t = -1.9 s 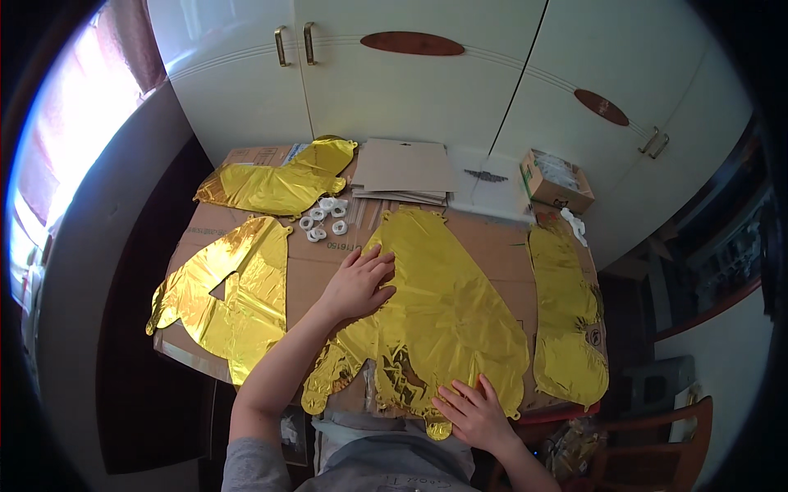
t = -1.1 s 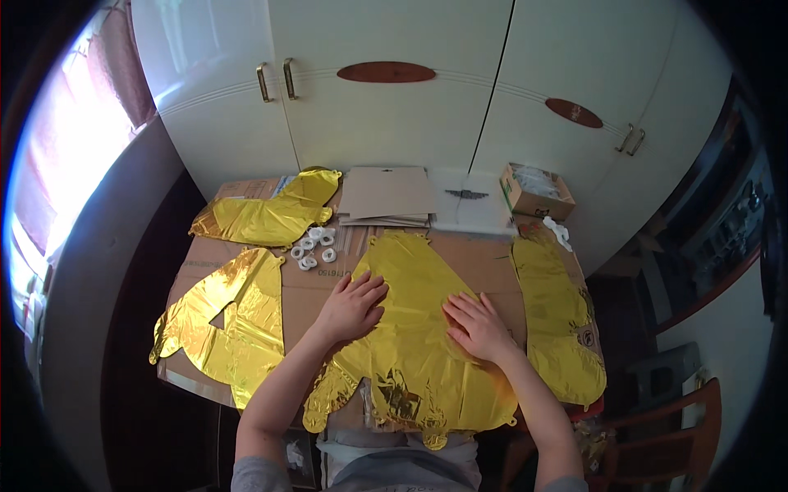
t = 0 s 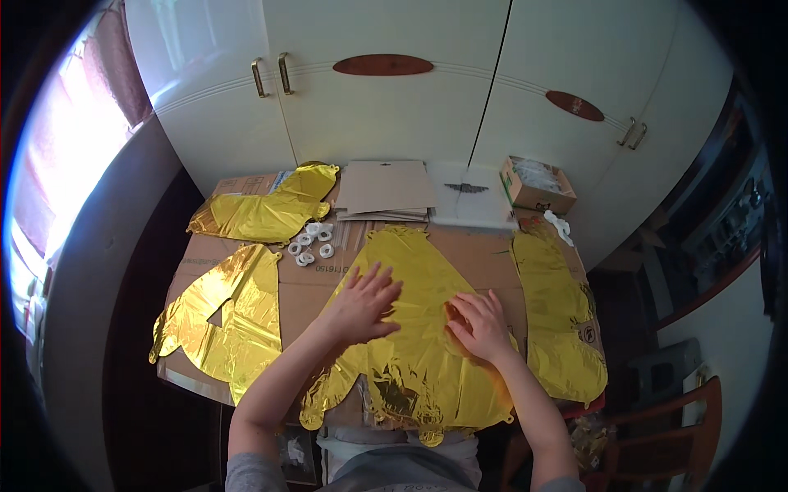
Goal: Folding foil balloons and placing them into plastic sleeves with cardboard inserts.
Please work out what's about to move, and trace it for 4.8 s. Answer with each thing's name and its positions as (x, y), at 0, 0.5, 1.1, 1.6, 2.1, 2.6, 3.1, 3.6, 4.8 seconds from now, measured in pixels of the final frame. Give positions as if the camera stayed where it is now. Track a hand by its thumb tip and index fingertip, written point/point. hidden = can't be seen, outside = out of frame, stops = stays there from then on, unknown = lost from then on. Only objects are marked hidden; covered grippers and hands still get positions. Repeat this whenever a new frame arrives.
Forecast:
left hand: (397, 325)/(399, 283) (406, 339)/(417, 293) (409, 337)/(414, 288) (409, 338)/(394, 303) (407, 338)/(392, 301) (422, 343)/(434, 328) (423, 318)/(433, 299) (427, 336)/(432, 291) (425, 337)/(434, 289)
right hand: (453, 323)/(455, 300) (460, 300)/(469, 285) (457, 334)/(447, 310) (441, 330)/(436, 307) (441, 348)/(427, 290) (440, 346)/(428, 279) stops

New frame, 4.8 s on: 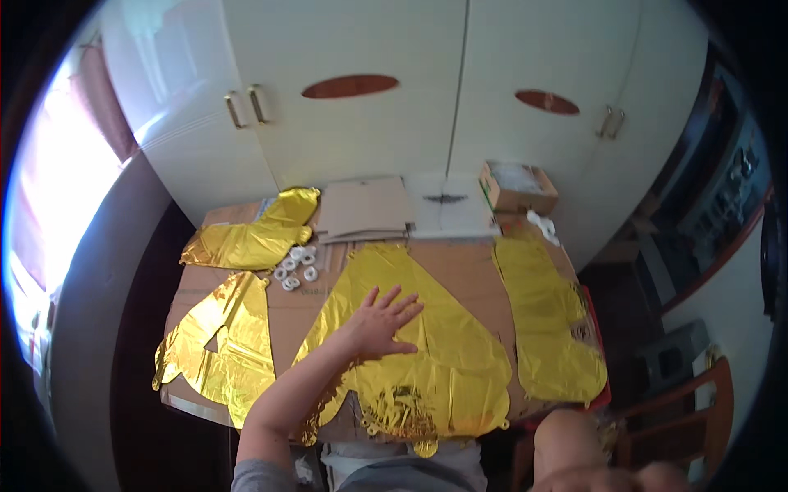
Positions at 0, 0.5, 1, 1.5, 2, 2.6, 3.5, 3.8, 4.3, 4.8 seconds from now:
left hand: (414, 350)/(419, 302) (413, 347)/(416, 301) (412, 344)/(416, 297) (413, 390)/(427, 353) (404, 379)/(415, 345) (401, 376)/(419, 347) (402, 373)/(419, 349) (404, 370)/(421, 350) (407, 378)/(421, 348) unknown

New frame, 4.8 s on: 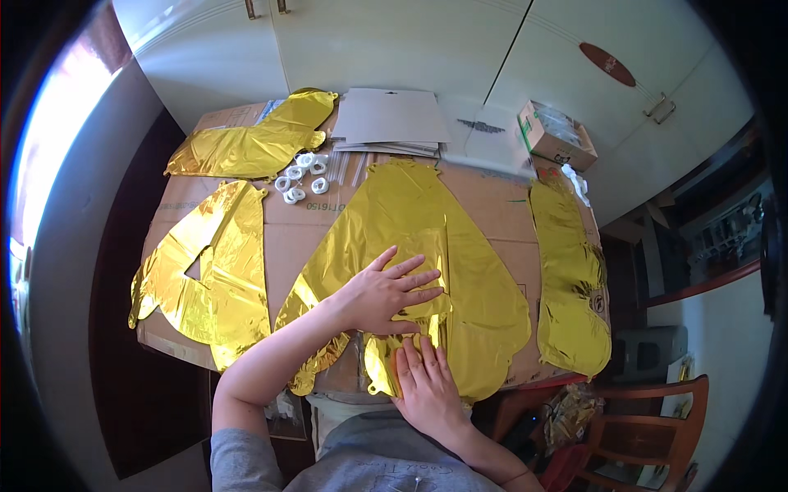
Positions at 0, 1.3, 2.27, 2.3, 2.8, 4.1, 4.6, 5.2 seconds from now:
right hand: (394, 396)/(400, 350) (434, 378)/(445, 320) (442, 374)/(447, 341) (442, 372)/(448, 342) (440, 362)/(448, 328) (427, 405)/(429, 397) (445, 362)/(449, 342) (437, 369)/(440, 345)

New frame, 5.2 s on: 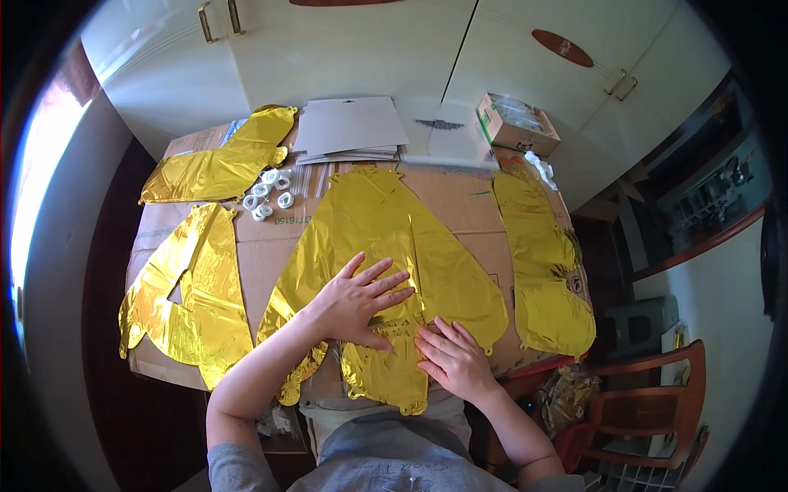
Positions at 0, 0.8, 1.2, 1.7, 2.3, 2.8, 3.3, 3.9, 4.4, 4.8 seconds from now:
gold foil letter balloon: (380, 284) (380, 284) (381, 284) (379, 284) (379, 285) (379, 285) (380, 286) (378, 287) (380, 301) (377, 296)
right hand: (419, 366)/(419, 342) (423, 389)/(422, 313) (424, 385)/(419, 345) (437, 395)/(422, 381) (435, 390)/(425, 380) (430, 405)/(427, 393) (424, 352)/(423, 331) (431, 305)/(431, 274) (432, 334)/(428, 300) (470, 325)/(489, 292)

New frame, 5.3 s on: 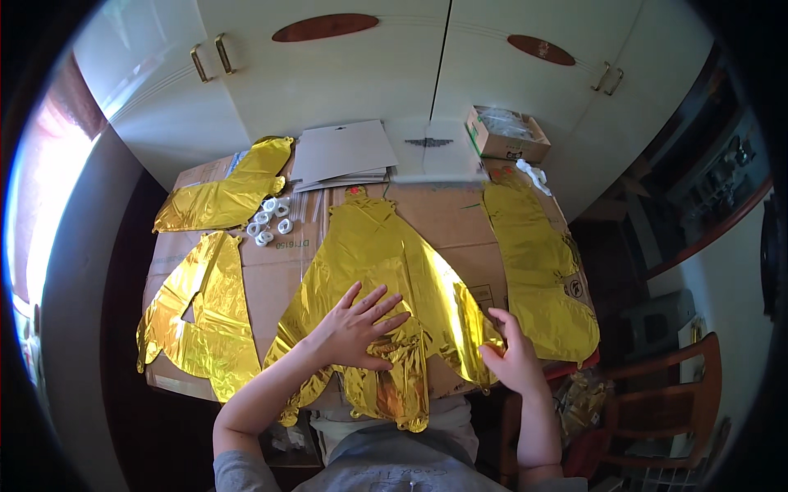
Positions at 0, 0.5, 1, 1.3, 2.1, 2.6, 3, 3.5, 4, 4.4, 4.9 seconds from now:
left hand: (391, 365)/(405, 313) (373, 350)/(390, 313) (377, 304)/(387, 272) (406, 325)/(420, 285) (395, 294)/(397, 254) (386, 294)/(391, 264) (390, 306)/(397, 279) (385, 316)/(399, 289) (398, 285)/(394, 252) (406, 243)/(401, 223) (398, 240)/(402, 225)
right hand: (480, 346)/(493, 310) (355, 377)/(360, 349) (360, 373)/(361, 344) (369, 381)/(370, 352) (421, 364)/(418, 339) (422, 375)/(428, 369) (439, 363)/(432, 350) (430, 370)/(423, 351) stops

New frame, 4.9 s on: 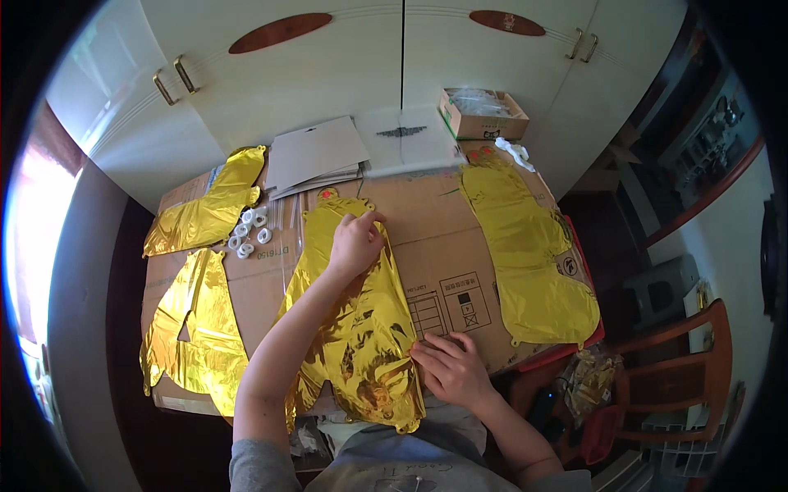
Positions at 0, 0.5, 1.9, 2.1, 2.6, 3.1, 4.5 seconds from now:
left hand: (378, 236)/(380, 220) (377, 238)/(378, 232) (397, 307)/(378, 226) unknown
right hand: (427, 366)/(415, 350) (425, 366)/(416, 352) (418, 269)/(396, 258) (414, 264)/(391, 263) (439, 304)/(408, 310) (445, 335)/(419, 339) (453, 357)/(423, 359)

